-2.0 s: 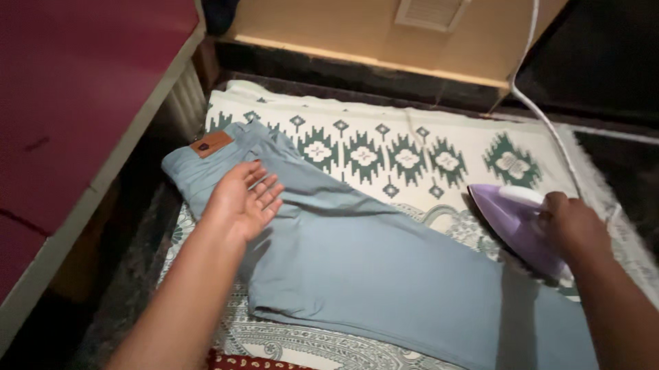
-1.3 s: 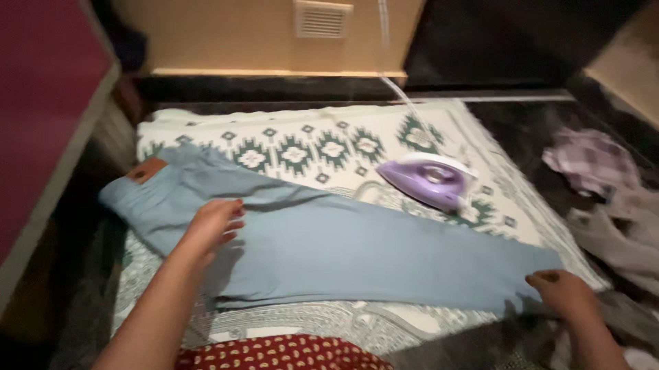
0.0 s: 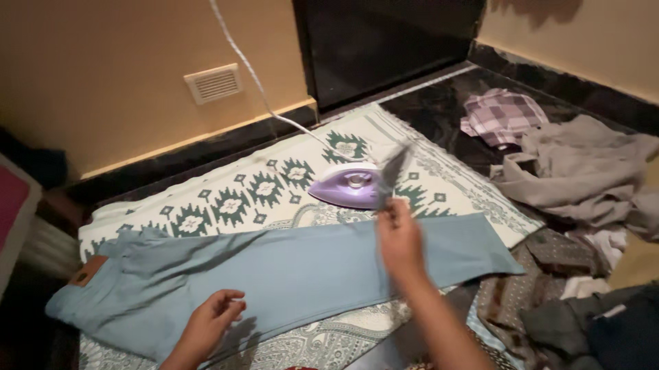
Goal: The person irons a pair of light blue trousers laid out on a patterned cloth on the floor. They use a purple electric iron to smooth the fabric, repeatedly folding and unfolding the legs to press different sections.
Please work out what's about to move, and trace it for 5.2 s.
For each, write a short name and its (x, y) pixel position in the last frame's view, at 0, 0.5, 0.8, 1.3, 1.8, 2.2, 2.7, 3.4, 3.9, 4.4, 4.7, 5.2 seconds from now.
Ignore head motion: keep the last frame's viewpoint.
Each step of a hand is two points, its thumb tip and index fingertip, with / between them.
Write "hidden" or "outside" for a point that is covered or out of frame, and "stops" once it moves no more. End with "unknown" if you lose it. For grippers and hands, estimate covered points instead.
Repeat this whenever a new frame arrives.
purple electric iron: (352, 187) (352, 187) (352, 187) (352, 187) (352, 187) (352, 187) (352, 187) (348, 189) (365, 198) (367, 264) (359, 257) (358, 246)
light blue trousers: (263, 280) (275, 273) (268, 273) (276, 275) (277, 284) (276, 290) (251, 285) stops
left hand: (236, 302)/(241, 297) (224, 296)/(221, 294) (162, 280)/(160, 272) (266, 298)/(258, 274) (330, 304)/(313, 269) (313, 300)/(322, 269) (273, 311)/(279, 285) (244, 279)/(247, 277) (243, 285)/(243, 276) (250, 295)/(251, 286) stops
right hand: (381, 217)/(383, 211) (260, 320)/(257, 301) (353, 276)/(356, 269) (359, 296)/(364, 284) (515, 262)/(530, 259) (514, 255)/(529, 256) (470, 269)/(482, 248) (333, 181)/(335, 169) (359, 187)/(361, 177) (342, 248)/(351, 233) (335, 232)/(343, 222) (334, 225)/(344, 213)

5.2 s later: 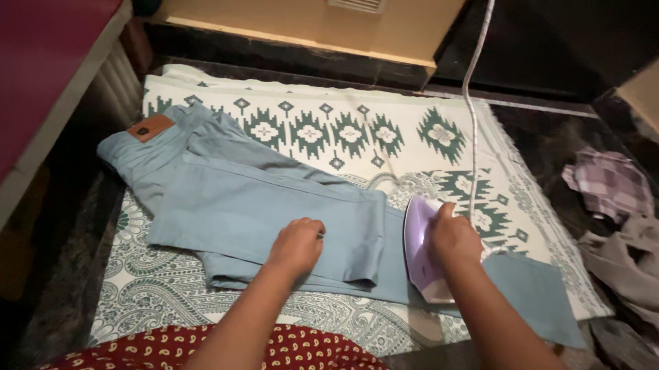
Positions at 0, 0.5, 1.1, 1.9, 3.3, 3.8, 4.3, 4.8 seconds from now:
purple electric iron: (429, 247) (466, 303) (469, 253) (523, 321) (552, 331) (559, 299) (573, 328) (566, 331)
left hand: (318, 241)/(321, 234) (315, 242)/(317, 233) (317, 244)/(316, 228) (317, 262)/(303, 220) stops
right hand: (436, 220)/(448, 213) (473, 269)/(484, 262) (478, 226)/(494, 213) (526, 289)/(540, 290) (561, 301)/(578, 303) (573, 277)/(597, 269) (585, 308)/(613, 295) (582, 303)/(604, 304)

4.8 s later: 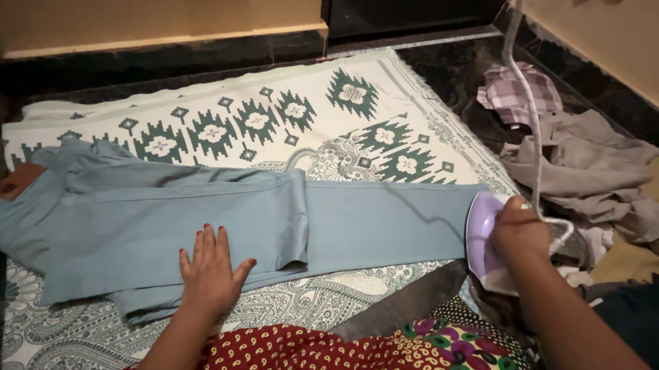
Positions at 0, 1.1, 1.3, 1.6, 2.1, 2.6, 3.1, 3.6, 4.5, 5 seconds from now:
purple electric iron: (492, 241) (517, 254) (488, 251) (422, 225) (409, 212) (388, 240) (326, 213) (317, 210) (241, 257) (205, 268)
light blue trousers: (242, 228) (242, 228) (242, 228) (242, 228) (249, 223) (233, 223) (226, 226) (225, 220) (185, 226) (173, 216)
left hand: (252, 260)/(218, 229) (256, 265)/(225, 230) (275, 271)/(249, 231) (317, 279)/(322, 239) (269, 239)/(277, 227) (62, 229)/(64, 219) (115, 230)/(87, 212) (114, 239)/(93, 229) outside outside
right hand: (501, 211)/(519, 205) (517, 232)/(530, 222) (490, 236)/(492, 208) (419, 205)/(428, 185) (404, 193)/(414, 173) (380, 226)/(386, 201) (314, 195)/(324, 171) (304, 195)/(323, 181) (226, 258)/(250, 233) (178, 273)/(206, 243)

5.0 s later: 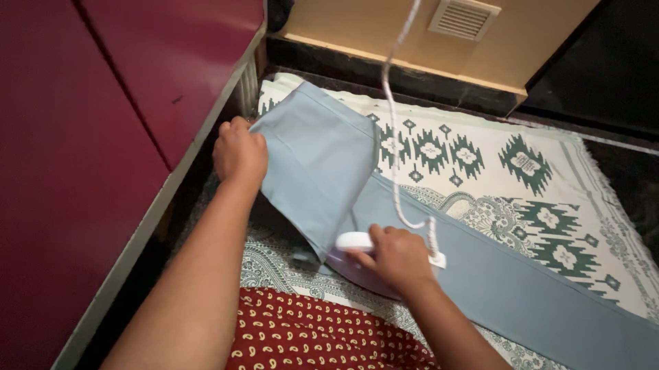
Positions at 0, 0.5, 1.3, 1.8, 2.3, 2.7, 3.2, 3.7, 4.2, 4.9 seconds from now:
purple electric iron: (371, 261) (474, 301) (377, 238) (428, 263) (467, 272) (452, 252) (432, 251) (395, 213) (425, 236) (493, 279)
light blue trousers: (355, 206) (358, 216) (355, 209) (360, 219) stops
left hand: (252, 133)/(247, 129) (246, 138)/(237, 130) (291, 165)/(290, 140) (298, 181)/(302, 166) (298, 180)/(305, 169) (301, 180)/(310, 169) (302, 181)/(311, 170) (306, 178)/(315, 168) (304, 178)/(313, 165) (300, 179)/(312, 167)
right hand: (352, 254)/(379, 242) (475, 283)/(488, 278) (362, 199)/(376, 197) (424, 236)/(440, 235) (467, 242)/(484, 249) (452, 225)/(470, 227) (430, 225)/(448, 227) (389, 181)/(408, 184) (424, 208)/(441, 209) (492, 250)/(513, 256)

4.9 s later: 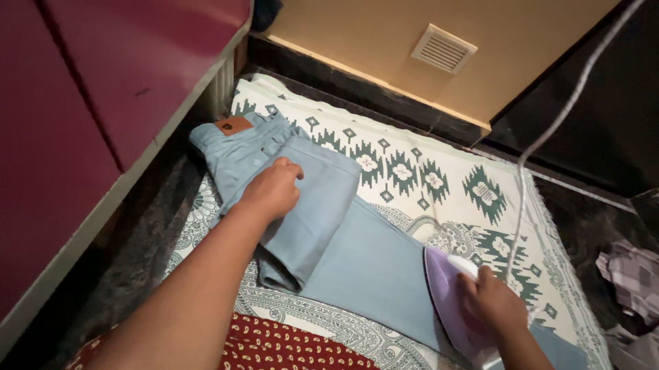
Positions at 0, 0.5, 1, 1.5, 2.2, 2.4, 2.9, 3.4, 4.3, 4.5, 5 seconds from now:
purple electric iron: (461, 303) (430, 264) (434, 277) (400, 236) (449, 294) (446, 304) (425, 270) (428, 283) (420, 264) (417, 264) (410, 266)
right hand: (462, 275)/(481, 282) (432, 239)/(449, 241) (435, 255)/(453, 255) (399, 210)/(416, 212) (450, 272)/(470, 277) (445, 286)/(466, 291) (422, 247)/(443, 247) (426, 261)/(446, 260) (415, 242)/(436, 242) (412, 241)/(433, 242) (406, 243)/(425, 244)

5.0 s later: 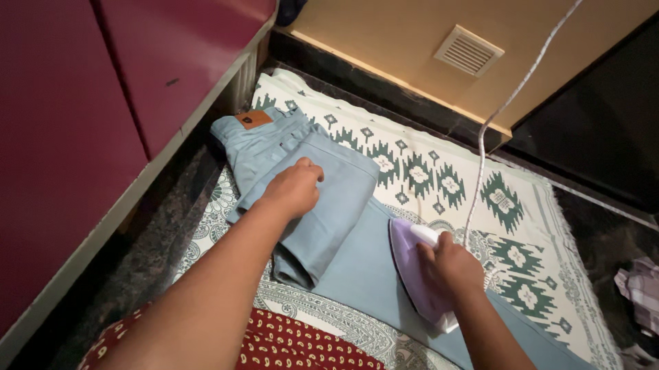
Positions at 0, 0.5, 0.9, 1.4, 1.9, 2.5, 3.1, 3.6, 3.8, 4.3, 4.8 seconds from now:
purple electric iron: (424, 270) (400, 246) (397, 234) (450, 297) (435, 280) (426, 260) (404, 279) (472, 304) (524, 346) (500, 350) (391, 262)
left hand: (309, 189)/(318, 181) (308, 189)/(317, 184) (306, 191)/(314, 183) (303, 196)/(306, 186) (301, 200)/(302, 188) (303, 202)/(303, 189) (298, 204)/(299, 188) (296, 202)/(299, 184) (293, 201)/(293, 183) (291, 196)/(266, 173) (283, 192)/(267, 185)
right hand: (421, 246)/(440, 249) (397, 220)/(418, 220) (392, 205)/(414, 208) (447, 269)/(469, 275) (433, 254)/(454, 258) (422, 233)/(443, 237) (401, 256)/(422, 255) (470, 288)/(491, 287) (524, 332)/(547, 329) (492, 335)/(512, 330) (384, 245)/(404, 238)

